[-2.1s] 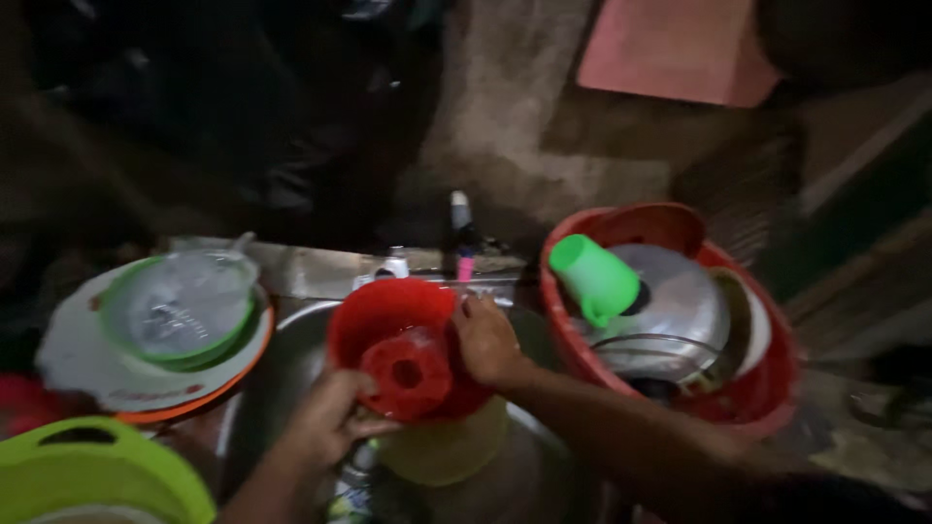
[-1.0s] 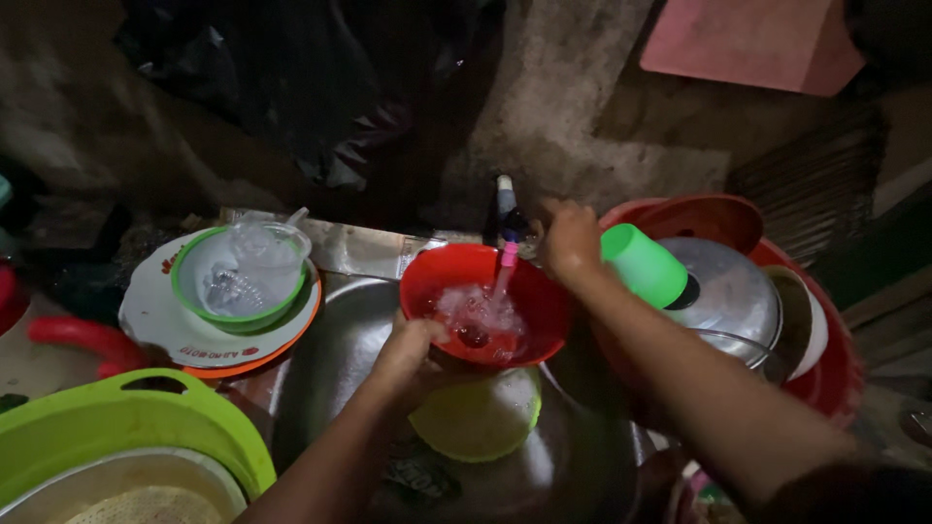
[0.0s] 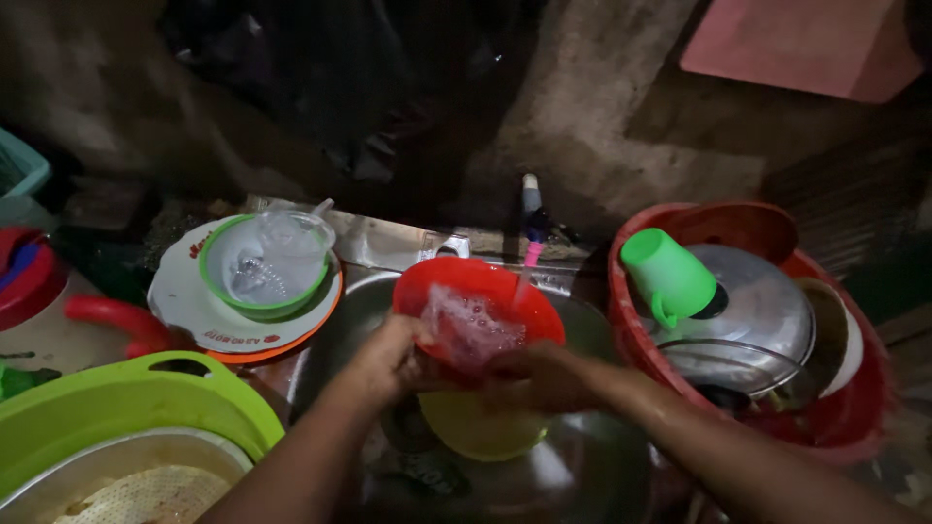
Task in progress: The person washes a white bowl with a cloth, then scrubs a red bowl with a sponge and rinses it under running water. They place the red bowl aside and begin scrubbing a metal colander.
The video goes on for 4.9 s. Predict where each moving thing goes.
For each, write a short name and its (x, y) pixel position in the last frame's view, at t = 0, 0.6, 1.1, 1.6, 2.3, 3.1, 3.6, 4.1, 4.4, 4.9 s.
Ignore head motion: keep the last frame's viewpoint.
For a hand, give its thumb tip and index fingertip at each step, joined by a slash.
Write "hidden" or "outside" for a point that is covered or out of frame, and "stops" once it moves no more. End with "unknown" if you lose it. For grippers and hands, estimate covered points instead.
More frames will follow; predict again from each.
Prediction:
red plastic bowl: (478, 322) (544, 317) (641, 246) (656, 127) (523, 333) (527, 314) (502, 331) (506, 344) (473, 351) (480, 328)
left hand: (427, 337)/(432, 314) (434, 261)/(438, 263) (565, 279)/(591, 229) (568, 233)/(586, 193) (469, 306)/(479, 333) (481, 361)/(495, 350) (455, 363)/(453, 315) (450, 369)/(458, 342) (416, 354)/(431, 350) (451, 287)/(420, 282)
right hand: (499, 386)/(480, 381) (615, 361)/(619, 346) (784, 225)/(748, 221) (784, 142)/(744, 98) (535, 377)/(532, 358) (531, 379)/(518, 373) (496, 358)/(502, 337) (513, 349)/(509, 338) (486, 394)/(471, 382) (530, 312)/(516, 301)

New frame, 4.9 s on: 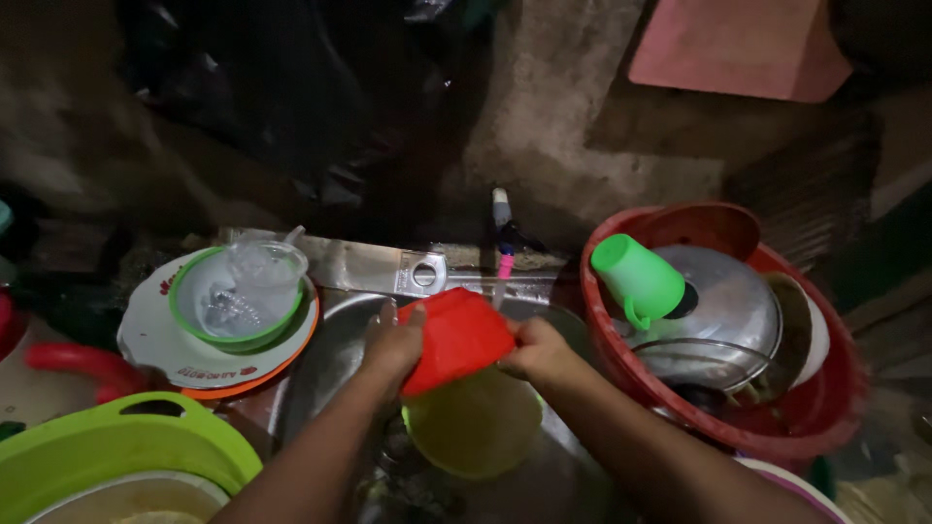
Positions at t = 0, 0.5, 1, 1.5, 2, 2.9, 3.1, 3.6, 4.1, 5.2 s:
red plastic bowl: (454, 341) (498, 336) (470, 342) (467, 340) (468, 358) (469, 340) (454, 330) (465, 331) (459, 319) (479, 327)
left hand: (419, 303)/(391, 301) (439, 297)/(428, 316) (393, 332)/(425, 342) (414, 348)/(443, 351) (403, 314)/(428, 315) (418, 347)/(426, 350) (395, 344)/(401, 336) (416, 355)/(420, 338) (415, 353)/(418, 339) (432, 357)/(429, 313)
right hand: (504, 321)/(489, 310) (556, 347)/(527, 336) (529, 299)/(509, 296) (534, 310)/(518, 311) (531, 311)/(521, 311) (451, 337)/(466, 321) (491, 299)/(523, 267) (513, 339)/(515, 333) (526, 302)/(547, 263) (446, 365)/(448, 369)

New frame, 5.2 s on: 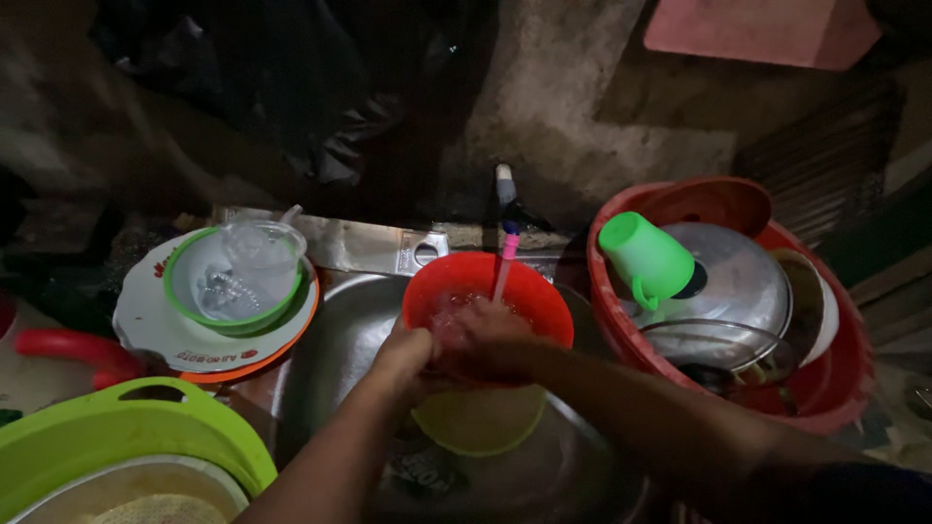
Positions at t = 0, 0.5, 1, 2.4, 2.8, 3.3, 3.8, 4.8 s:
red plastic bowl: (485, 319) (496, 307) (490, 309) (498, 320) (511, 329) (492, 333) (469, 305) (445, 325)
left hand: (438, 351)/(433, 305) (444, 341)/(441, 299) (442, 345)/(440, 304) (470, 297)/(446, 281) (471, 284)/(470, 265) (468, 259)/(475, 272) (391, 295)/(407, 302) (381, 314)/(404, 317)
right hand: (452, 358)/(454, 362) (561, 231)/(566, 220) (506, 293)/(494, 274) (553, 333)/(529, 318) (576, 348)/(557, 331) (563, 328)/(537, 321) (524, 296)/(504, 284) (512, 251)/(490, 264)

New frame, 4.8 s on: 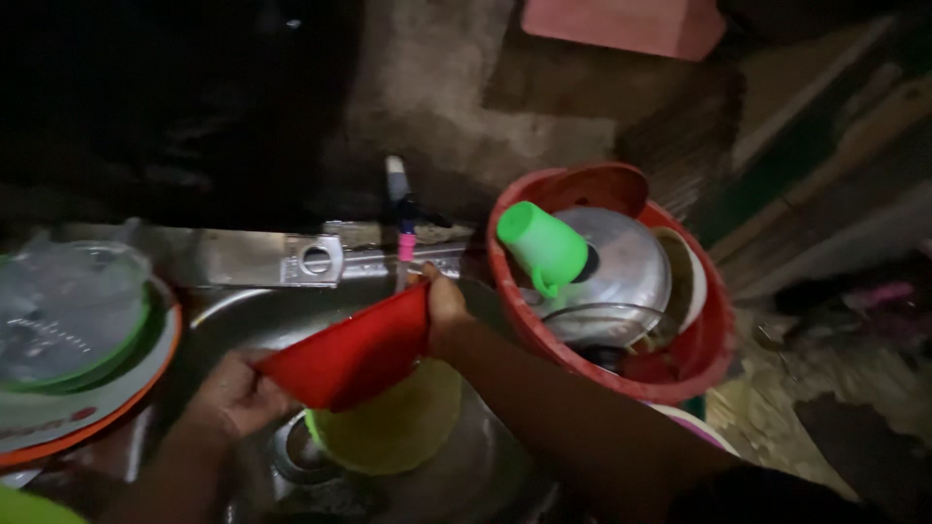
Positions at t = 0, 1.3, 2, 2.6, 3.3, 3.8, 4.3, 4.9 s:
red plastic bowl: (354, 351) (370, 346) (371, 321) (387, 322) (378, 318) (382, 319) (378, 328) (393, 341)
left hand: (277, 347)/(306, 347) (418, 396)/(416, 329) (335, 368)/(339, 341) (345, 364)/(317, 302) (330, 336)/(314, 311) (330, 341)/(325, 312) (335, 351)/(317, 315) (334, 385)/(339, 344)
right hand: (423, 265)/(400, 280) (435, 297)/(425, 291) (444, 299)/(446, 291) (357, 329)/(356, 321) (363, 356)/(360, 353) (332, 367)/(339, 354) (355, 407)/(345, 382) (361, 401)/(358, 393)

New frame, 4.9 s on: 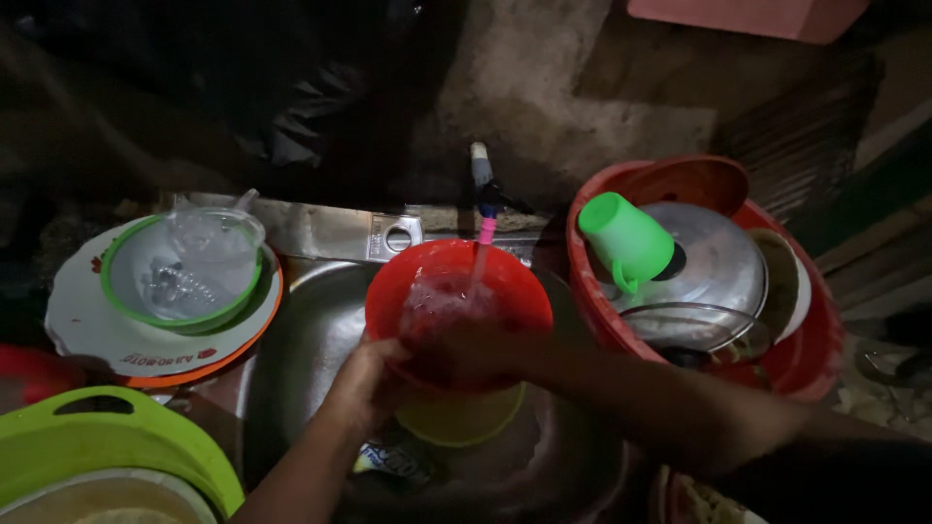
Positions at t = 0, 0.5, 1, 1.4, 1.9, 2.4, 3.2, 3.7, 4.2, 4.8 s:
red plastic bowl: (459, 314) (422, 322) (393, 312) (489, 297) (442, 348) (465, 280) (426, 320) (444, 299) stops
left hand: (405, 351)/(409, 314) (362, 337)/(372, 325) (412, 276)/(381, 241) (464, 266)/(441, 247) (488, 282)/(483, 301) (498, 324)/(503, 283) (348, 252)/(359, 267) (397, 319)/(413, 316) (389, 298)/(414, 303) (400, 318)/(404, 298)
right hand: (427, 368)/(423, 361) (456, 361)/(442, 369) (463, 285)/(442, 276) (544, 322)/(525, 308) (502, 300)/(479, 300) (521, 310)/(493, 297) (494, 281)/(472, 289) (488, 224)/(497, 227) (525, 289)/(506, 286) (523, 204)/(522, 201)

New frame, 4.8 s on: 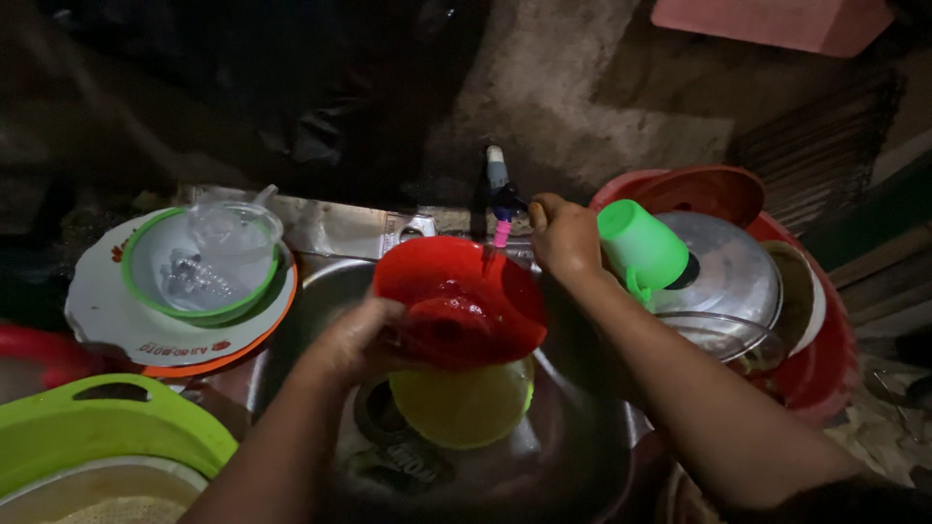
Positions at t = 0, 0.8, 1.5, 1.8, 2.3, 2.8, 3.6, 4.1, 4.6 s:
red plastic bowl: (459, 303) (474, 311) (498, 311) (471, 311) (471, 316) (477, 328) (443, 301) (483, 342) (484, 299)
left hand: (408, 321)/(412, 300) (416, 325)/(431, 317) (437, 295)/(449, 311) (421, 315)/(423, 293) (414, 327)/(422, 302) (417, 332)/(424, 305) (394, 270)/(380, 269) (412, 283)/(449, 294) (395, 253)/(428, 279)
right hand: (533, 205)/(532, 201) (542, 225)/(552, 224) (429, 339)/(427, 335) (468, 362)/(466, 350) (484, 312)/(479, 304) (468, 318)/(457, 300) (491, 305)/(477, 283) (553, 326)/(529, 315) (507, 326)/(503, 316)

